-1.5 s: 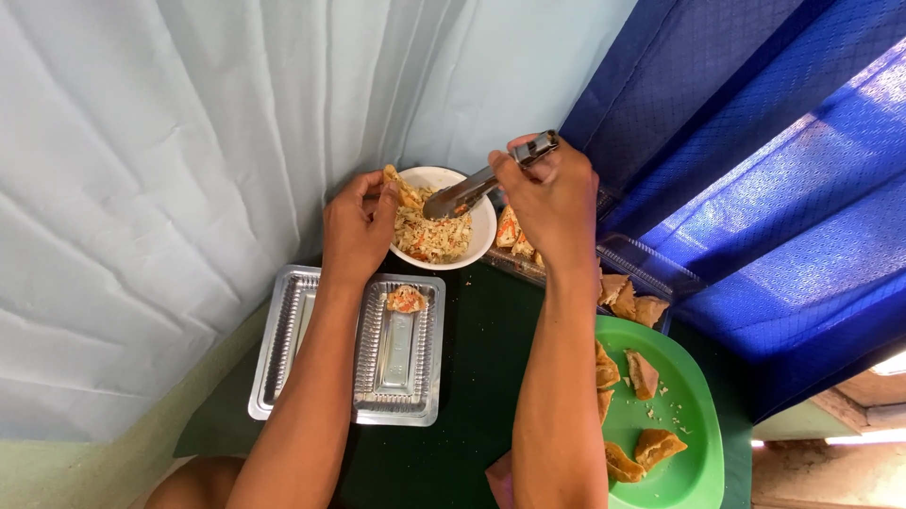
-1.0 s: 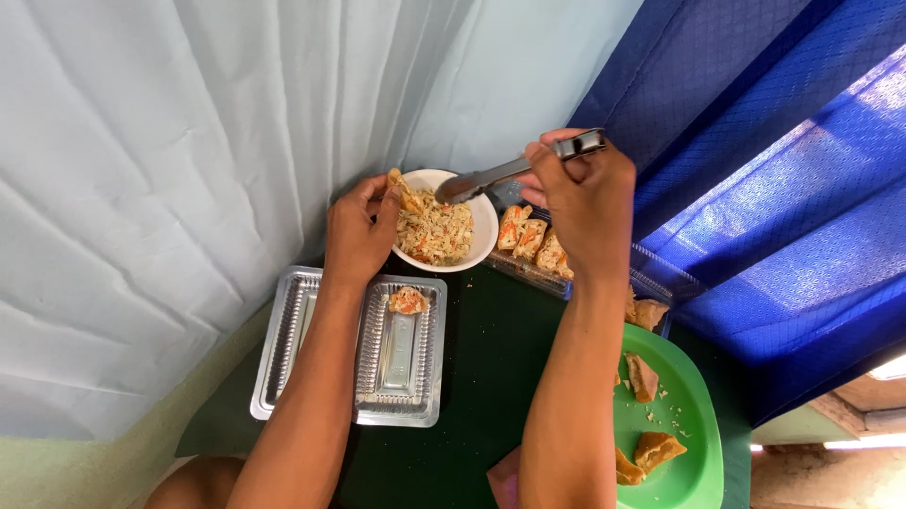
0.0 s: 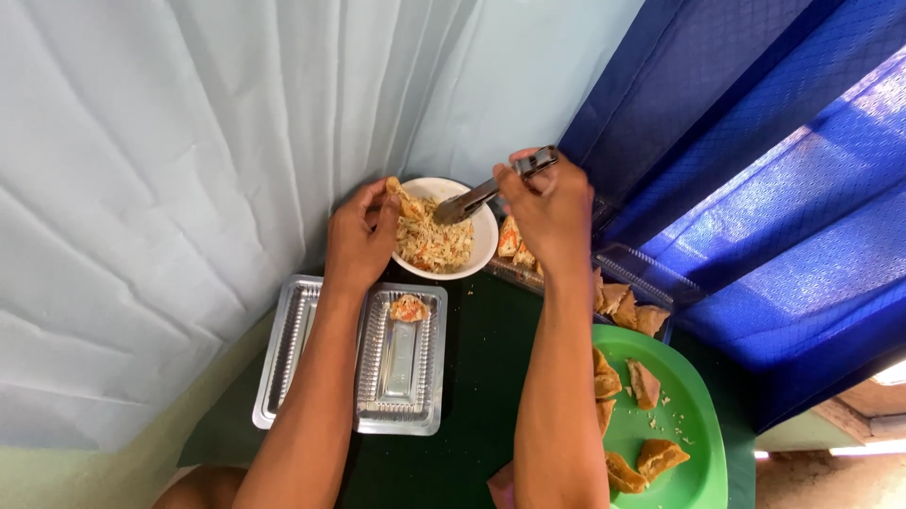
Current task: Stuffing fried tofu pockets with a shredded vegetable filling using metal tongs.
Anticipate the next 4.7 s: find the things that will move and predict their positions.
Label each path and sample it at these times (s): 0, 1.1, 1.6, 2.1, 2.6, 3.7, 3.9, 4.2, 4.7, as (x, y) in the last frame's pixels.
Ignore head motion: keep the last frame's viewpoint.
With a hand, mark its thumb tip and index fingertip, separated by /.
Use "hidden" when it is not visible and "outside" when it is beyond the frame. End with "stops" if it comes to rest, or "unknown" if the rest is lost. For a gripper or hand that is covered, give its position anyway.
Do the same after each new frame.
metal tongs: (488, 188) (486, 168) (511, 170) (505, 181) (513, 173) (536, 158) (536, 156) (464, 187) (476, 192)
fried tofu pocket: (405, 199) (404, 199) (418, 221) (416, 218) (419, 203) (418, 195) (415, 189) (418, 184) (432, 183)
left hand: (393, 201)/(390, 183) (393, 200)/(394, 173) (386, 196)/(397, 176) (427, 240)/(422, 203) (414, 217)/(423, 177) (410, 206)/(405, 166) (406, 204)/(401, 161) (404, 190)/(400, 152) (421, 197)/(407, 148)
right hand: (503, 170)/(511, 160) (504, 150)/(513, 137) (531, 152)/(542, 141) (520, 162)/(532, 160) (533, 151)/(540, 149) (565, 138)/(570, 136) (564, 132)/(574, 131) (479, 166)/(492, 160) (438, 197)/(442, 172)

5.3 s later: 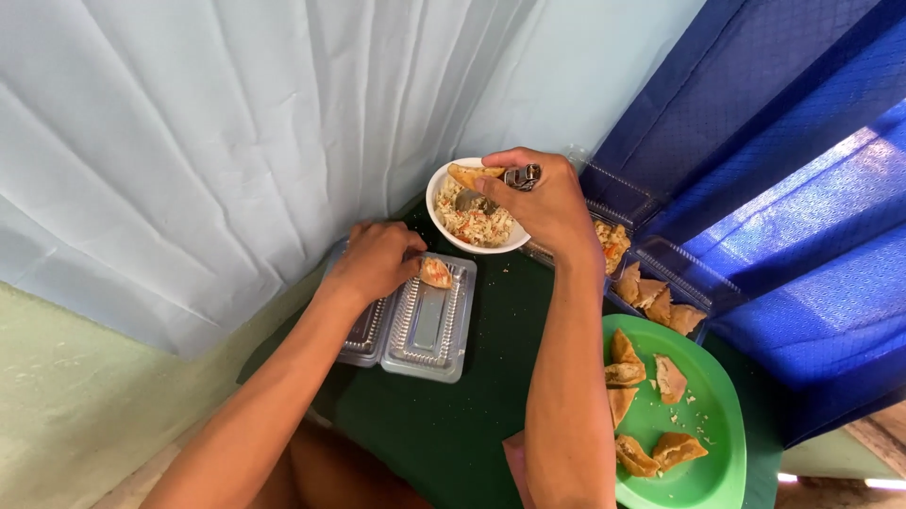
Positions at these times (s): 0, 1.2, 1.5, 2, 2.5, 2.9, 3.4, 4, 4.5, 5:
metal tongs: (510, 181) (515, 182) (518, 181) (531, 171) (522, 177) (538, 179) (544, 175) (524, 188) (550, 171) (553, 168)
fried tofu pocket: (471, 175) (479, 174) (483, 171) (500, 153) (493, 153) (470, 164) (460, 180) stops
left hand: (416, 261)/(422, 253) (421, 316)/(417, 285) (455, 209)/(441, 142) (490, 173)/(487, 129) (485, 177)/(487, 133) (460, 188)/(462, 146) (446, 191)/(456, 158) (445, 193)/(450, 163) stops
right hand: (482, 192)/(483, 169) (487, 190)/(490, 166) (485, 187)/(495, 162) (504, 166)/(523, 130) (498, 169)/(525, 135) (557, 157)/(576, 154) (558, 152)/(580, 152) (542, 166)/(558, 167) (564, 149)/(582, 140) (564, 150)/(583, 147)

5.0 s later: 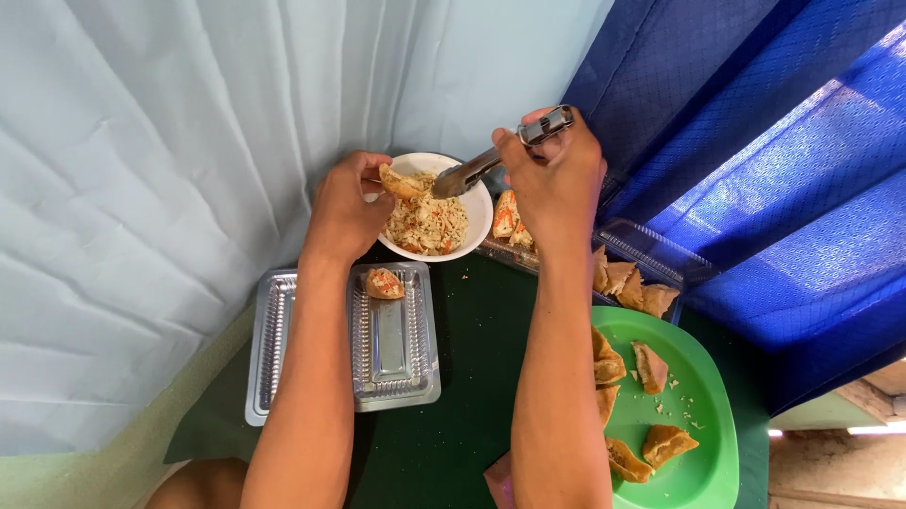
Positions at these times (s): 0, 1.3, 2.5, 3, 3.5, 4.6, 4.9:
metal tongs: (493, 157) (518, 149) (484, 151) (484, 146) (516, 151) (503, 144) (512, 141)
left hand: (389, 199)/(390, 165) (399, 195)/(396, 158) (398, 202)/(408, 157) (399, 203)/(406, 158) (396, 196)/(396, 157) stops
right hand: (502, 137)/(522, 131) (529, 128)/(555, 121) (492, 132)/(519, 118) (492, 130)/(520, 114) (528, 130)/(553, 123) (534, 116)/(557, 119) (537, 115)/(563, 116)

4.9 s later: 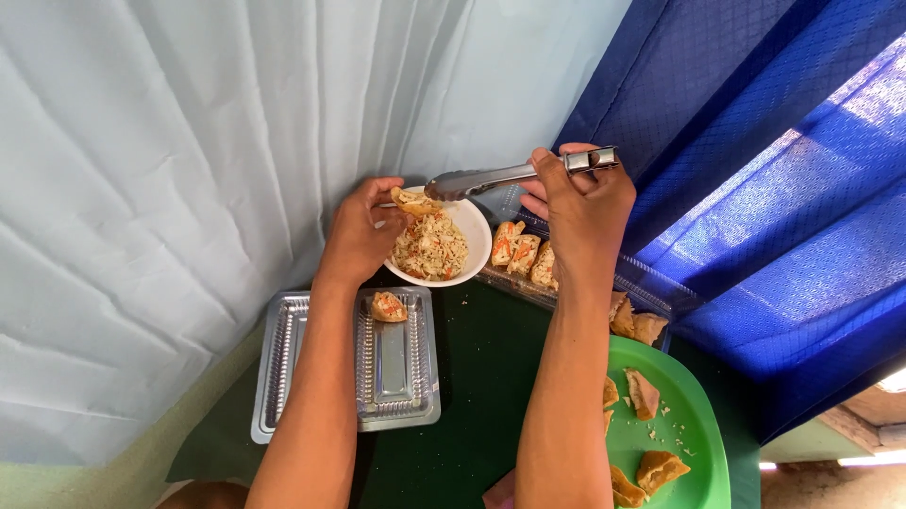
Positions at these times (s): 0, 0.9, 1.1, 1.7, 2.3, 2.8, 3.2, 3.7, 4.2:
metal tongs: (515, 173) (492, 177) (490, 177) (492, 185) (506, 196) (516, 186) (502, 180) (500, 182) (513, 169)
fried tofu pocket: (415, 201) (418, 205) (416, 207) (415, 232) (421, 243) (421, 227) (424, 200) (416, 202) (406, 203)
left hand: (402, 223)/(401, 182) (408, 224)/(409, 187) (404, 224)/(411, 185) (391, 209)/(402, 193) (405, 231)/(419, 209) (400, 224)/(416, 198) (405, 216)/(410, 179) (415, 223)/(416, 192) (407, 226)/(408, 195)
right hand: (539, 150)/(562, 151) (506, 155)/(530, 149) (501, 159)/(525, 149) (507, 164)/(529, 161) (519, 171)/(541, 171) (533, 165)/(551, 162) (515, 161)/(535, 160) (516, 163)/(536, 161) (537, 146)/(563, 145)

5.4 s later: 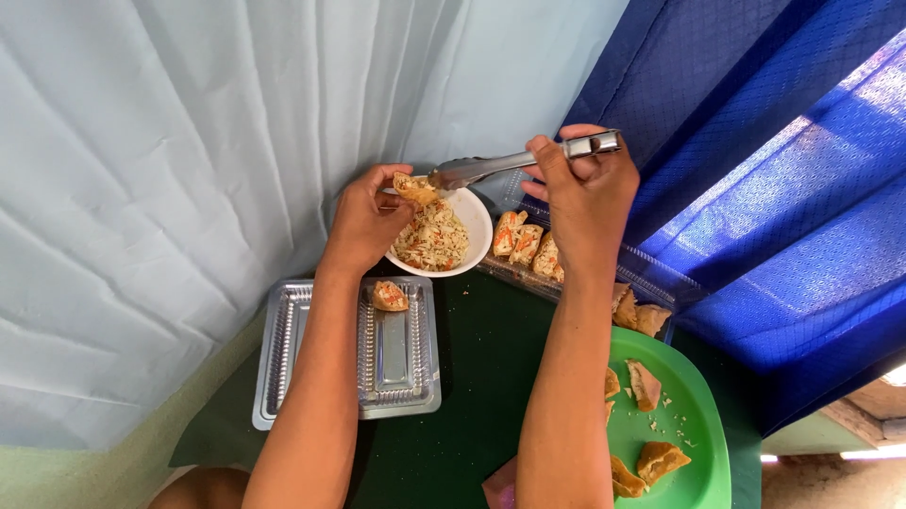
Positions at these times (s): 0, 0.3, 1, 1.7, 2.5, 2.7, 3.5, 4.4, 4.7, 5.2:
metal tongs: (517, 160) (516, 158) (517, 159) (515, 158) (498, 189) (484, 201) (485, 179) (495, 192) (516, 187) (528, 161)
fried tofu pocket: (416, 189) (417, 187) (420, 189) (405, 178) (407, 176) (408, 173) (409, 173) (409, 177) (412, 183) (416, 185)
left hand: (410, 209)/(412, 171) (416, 210)/(409, 163) (411, 211)/(413, 167) (397, 201)/(398, 160) (407, 190)/(393, 162) (408, 184)/(392, 157) (406, 184)/(391, 158) (407, 192)/(396, 163) (405, 199)/(398, 164) (411, 200)/(400, 166)
right hand: (539, 136)/(566, 132) (545, 132)/(569, 134) (541, 137)/(568, 131) (539, 135)/(570, 131) (515, 166)/(536, 164) (505, 175)/(520, 177) (504, 154)/(523, 149) (511, 170)/(523, 163) (533, 162)/(549, 155) (553, 137)/(578, 135)

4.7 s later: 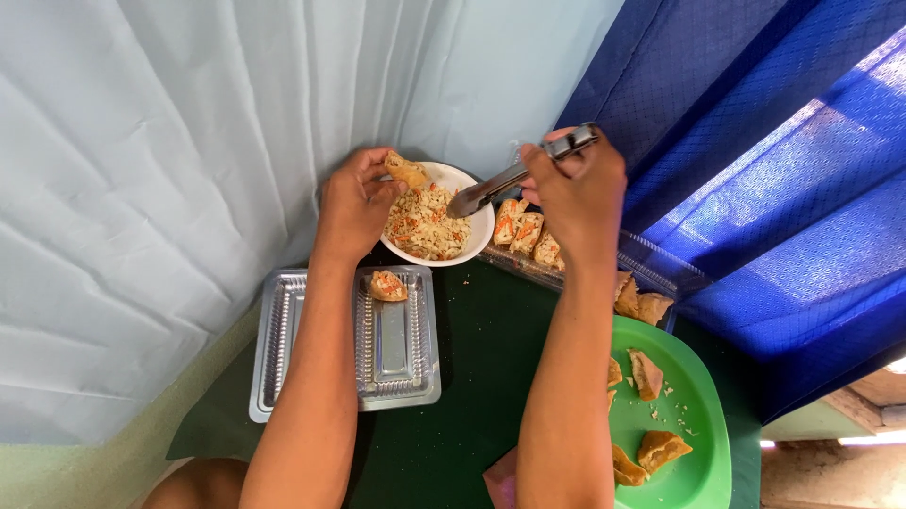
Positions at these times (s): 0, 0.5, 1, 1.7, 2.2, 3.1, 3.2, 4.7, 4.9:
metal tongs: (512, 174) (524, 147) (494, 177) (532, 154) (513, 145) (496, 158) (497, 159) (493, 181) (499, 180)
left hand: (399, 188)/(392, 152) (405, 189)/(393, 154) (401, 186)/(388, 153) (395, 190)/(396, 155) (402, 198)/(403, 156) (413, 201)/(404, 158) (412, 202)/(404, 160) (399, 183)/(389, 151) (400, 185)/(389, 150)
right hand: (529, 148)/(547, 141) (550, 121)/(576, 120) (507, 154)/(524, 150) (556, 129)/(579, 123) (530, 124)/(560, 111) (512, 141)/(537, 128) (514, 142)/(538, 130) (503, 160)/(520, 151) (509, 158)/(525, 147)

